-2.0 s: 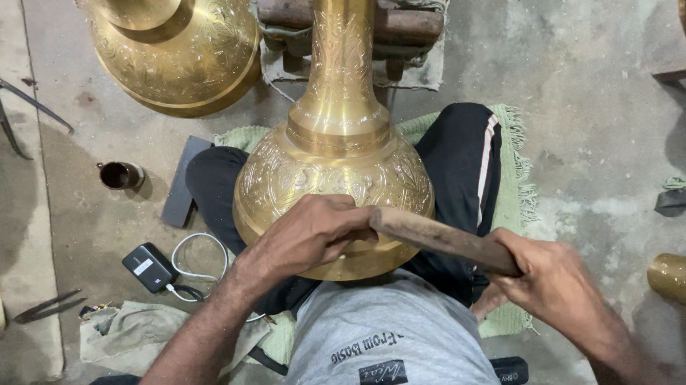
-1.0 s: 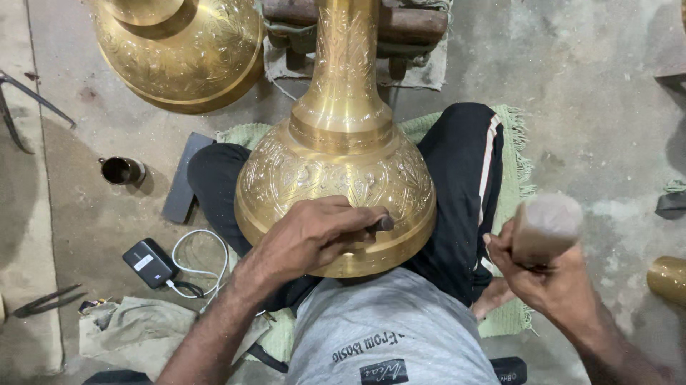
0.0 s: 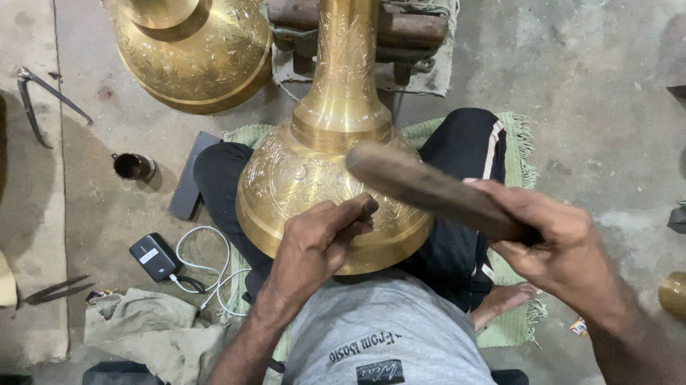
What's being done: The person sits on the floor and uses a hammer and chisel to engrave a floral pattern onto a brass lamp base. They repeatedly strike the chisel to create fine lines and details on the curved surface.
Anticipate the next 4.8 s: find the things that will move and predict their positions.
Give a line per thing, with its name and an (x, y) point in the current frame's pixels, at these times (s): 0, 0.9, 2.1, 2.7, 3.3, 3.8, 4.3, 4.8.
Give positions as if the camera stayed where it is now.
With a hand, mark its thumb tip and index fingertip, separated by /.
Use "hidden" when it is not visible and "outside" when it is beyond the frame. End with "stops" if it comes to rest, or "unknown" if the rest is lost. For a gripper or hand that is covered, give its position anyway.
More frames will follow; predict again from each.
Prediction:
wooden mallet stick: (448, 196) (418, 210) (483, 194) (471, 223) (454, 203) (451, 209) (448, 218) (454, 217)
small steel chisel: (368, 210) hidden (367, 217) (368, 221) (325, 199) (369, 216) (367, 215) (361, 217)
left hand: (362, 230)/(368, 205) (355, 231)/(362, 204) (357, 235)/(366, 216) (354, 239)/(366, 221) (331, 218)/(331, 189) (352, 236)/(371, 204) (352, 236)/(369, 210) (345, 231)/(366, 205)
right hand: (494, 241)/(473, 191) (474, 242)/(457, 195) (502, 232)/(484, 185) (517, 239)/(482, 202) (479, 244)/(476, 197) (484, 262)/(474, 204) (496, 257)/(492, 208) (493, 254)/(481, 215)

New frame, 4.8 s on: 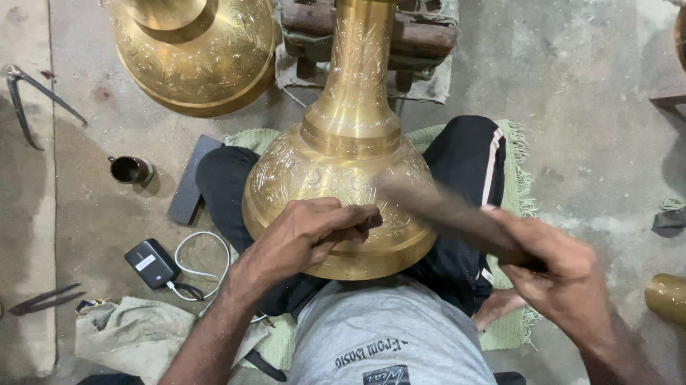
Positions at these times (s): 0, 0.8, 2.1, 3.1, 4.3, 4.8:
wooden mallet stick: (461, 221) (466, 218) (457, 197) (485, 191) (497, 280) (497, 280)
small steel chisel: (372, 221) (369, 224) (357, 219) (353, 223) hidden hidden
left hand: (356, 236)/(377, 209) (341, 240)/(371, 213) (356, 239)/(361, 209) (345, 242)/(353, 217) (215, 226)/(268, 205) (212, 198)/(264, 174)
right hand: (499, 258)/(489, 219) (499, 247)/(504, 208) (508, 231)/(491, 186) (510, 240)/(501, 186) (477, 24)/outside outside

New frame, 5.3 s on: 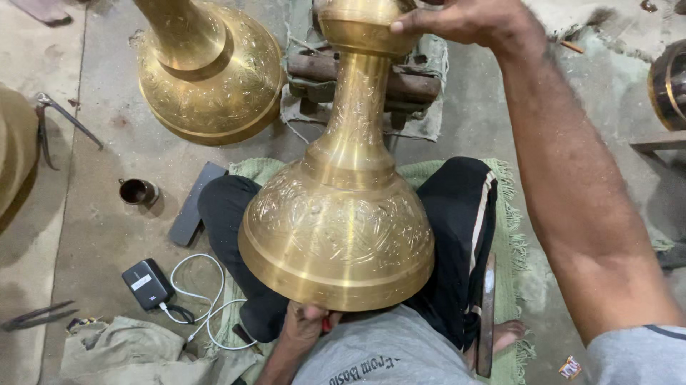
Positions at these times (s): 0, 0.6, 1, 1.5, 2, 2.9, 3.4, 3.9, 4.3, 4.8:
wooden mallet stick: (487, 314) (487, 314) (487, 314) (487, 314) (514, 270) (445, 206) (415, 238) (407, 233) (391, 213) (381, 205)
small steel chisel: (305, 315) (276, 305) (300, 318) (203, 281) (258, 227) (273, 208) (302, 213) (320, 228) stops
left hand: (322, 301)/(339, 297) (283, 273)/(303, 291) (319, 286)/(323, 309) (206, 263)/(215, 259) (261, 236)/(261, 213) (278, 220)/(277, 189) (303, 235)/(304, 199) (312, 244)/(324, 219) (313, 248)/(329, 223) (311, 252)/(324, 230)

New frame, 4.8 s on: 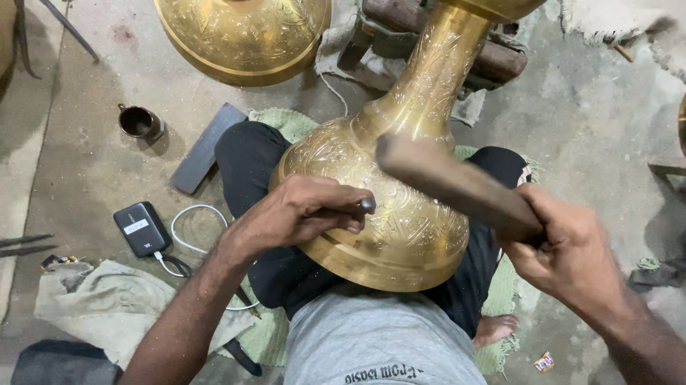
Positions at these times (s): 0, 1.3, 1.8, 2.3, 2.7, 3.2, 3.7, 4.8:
wooden mallet stick: (463, 189) (450, 188) (452, 180) (420, 205) (440, 183) (398, 163) (431, 164) (397, 175)
small steel chisel: (363, 206) (353, 206) (349, 207) (342, 220) (331, 204) (331, 201) (328, 203) (339, 215)
left hand: (349, 225)/(369, 204) (343, 221)/(360, 206) (340, 221)/(358, 205) (334, 224)/(345, 207) (332, 220)/(342, 197) (329, 218)/(338, 201) (335, 221)/(340, 198) (331, 230)/(340, 215)
right hand: (510, 239)/(507, 215) (505, 230)/(500, 204) (494, 232)/(493, 204) (495, 225)/(490, 195) (502, 210)/(501, 189) (481, 188)/(472, 166) (484, 198)/(493, 169) (470, 181)/(456, 165)

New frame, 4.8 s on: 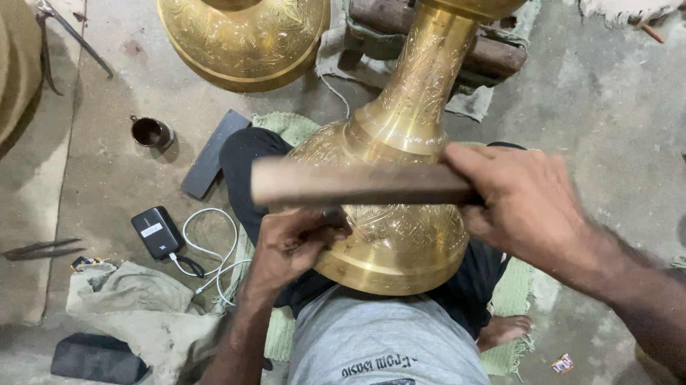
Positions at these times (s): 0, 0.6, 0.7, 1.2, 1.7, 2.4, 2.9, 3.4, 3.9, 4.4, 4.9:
wooden mallet stick: (377, 184) (419, 170) (408, 167) (392, 192) (378, 182) (397, 201) (395, 190) (445, 195) (466, 227) (491, 237) (452, 200)
small steel chisel: (337, 218) (339, 218) (343, 221) (343, 223) (338, 219) (339, 222) (341, 223) (344, 201) (381, 221) (381, 222) (364, 215)
left hand: (329, 233)/(337, 218) (347, 229)/(346, 201) (349, 228)/(347, 202) (346, 231)/(344, 220) (340, 232)/(347, 220) (341, 233)/(346, 217) (344, 226)/(346, 214) (346, 218)/(353, 191) (348, 226)/(392, 213) (349, 227)/(385, 212) (356, 227)/(372, 203)
right hand: (466, 183)/(451, 167) (487, 187)/(488, 166) (484, 180)/(487, 165) (462, 190)/(458, 170) (474, 187)/(460, 171) (487, 194)/(479, 173) (475, 181)/(465, 163) (491, 242)/(483, 190) (507, 276)/(499, 221) (504, 277)/(512, 227) (486, 258)/(483, 190)

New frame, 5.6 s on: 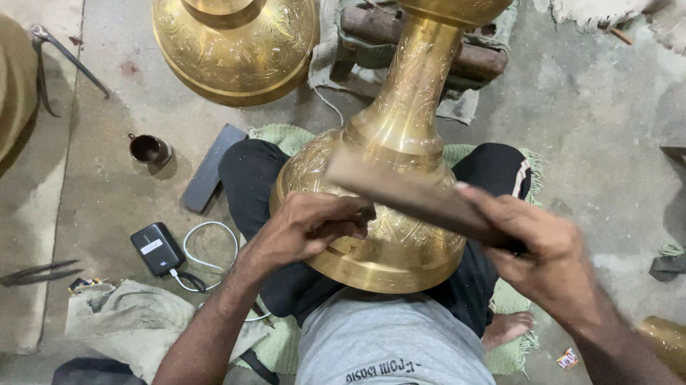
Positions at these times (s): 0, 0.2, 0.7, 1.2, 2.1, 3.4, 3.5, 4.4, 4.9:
wooden mallet stick: (429, 201) (416, 209) (438, 199) (404, 223) (441, 183) (422, 192) (426, 202) (424, 197) (440, 201)
small steel chisel: (364, 215) (365, 219) (364, 218) (358, 217) (347, 215) (358, 219) (358, 229) (358, 224) (356, 229)
left hand: (351, 226)/(365, 216) (352, 227)/(364, 220) (350, 231)/(367, 216) (344, 233)/(357, 217) (353, 231)/(354, 205) (349, 233)/(361, 214) (350, 234)/(361, 218) stops
right hand: (481, 244)/(467, 189) (479, 246)/(462, 193) (469, 237)/(455, 188) (488, 238)/(456, 193) (500, 219)/(497, 173) (500, 208)/(492, 181) (506, 207)/(495, 184) (494, 213)/(480, 193) (491, 213)/(480, 192)

